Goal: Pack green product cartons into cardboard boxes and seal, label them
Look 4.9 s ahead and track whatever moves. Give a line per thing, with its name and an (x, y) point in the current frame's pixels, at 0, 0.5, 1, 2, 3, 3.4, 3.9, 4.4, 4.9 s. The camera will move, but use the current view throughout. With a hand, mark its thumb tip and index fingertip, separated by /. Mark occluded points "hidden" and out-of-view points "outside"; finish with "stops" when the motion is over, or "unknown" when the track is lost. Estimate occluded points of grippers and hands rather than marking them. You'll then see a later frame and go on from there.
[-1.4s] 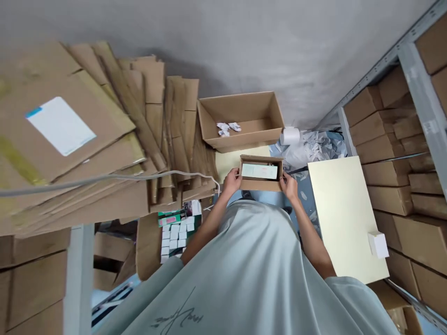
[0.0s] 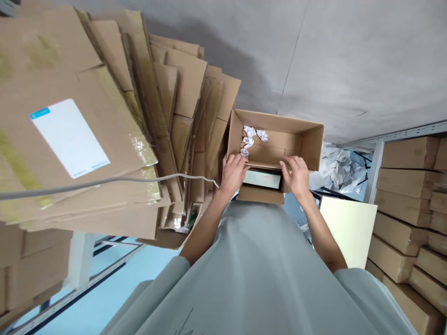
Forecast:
crumpled white paper wads: (247, 146) (244, 147) (250, 144) (258, 183) (258, 181) (258, 181) hidden hidden hidden
crumpled white paper wads: (256, 133) (256, 133) (256, 133) (256, 133) (250, 133) (268, 133) (266, 186) (273, 183) (259, 179)
left hand: (248, 167)/(249, 165) (247, 165)/(250, 164) (248, 165)/(251, 163) (249, 166)/(250, 160) (248, 164)/(251, 160) (249, 165)/(250, 159) (260, 192)/(268, 179) (265, 187)/(273, 181) (257, 186)/(262, 173)
right hand: (280, 162)/(279, 157) (248, 151)/(243, 149) (250, 147)/(248, 143) (263, 178)/(261, 173) (247, 139)/(251, 134) (274, 139)/(272, 140) (273, 190)/(266, 184) (282, 186)/(277, 177) (278, 186)/(273, 179)

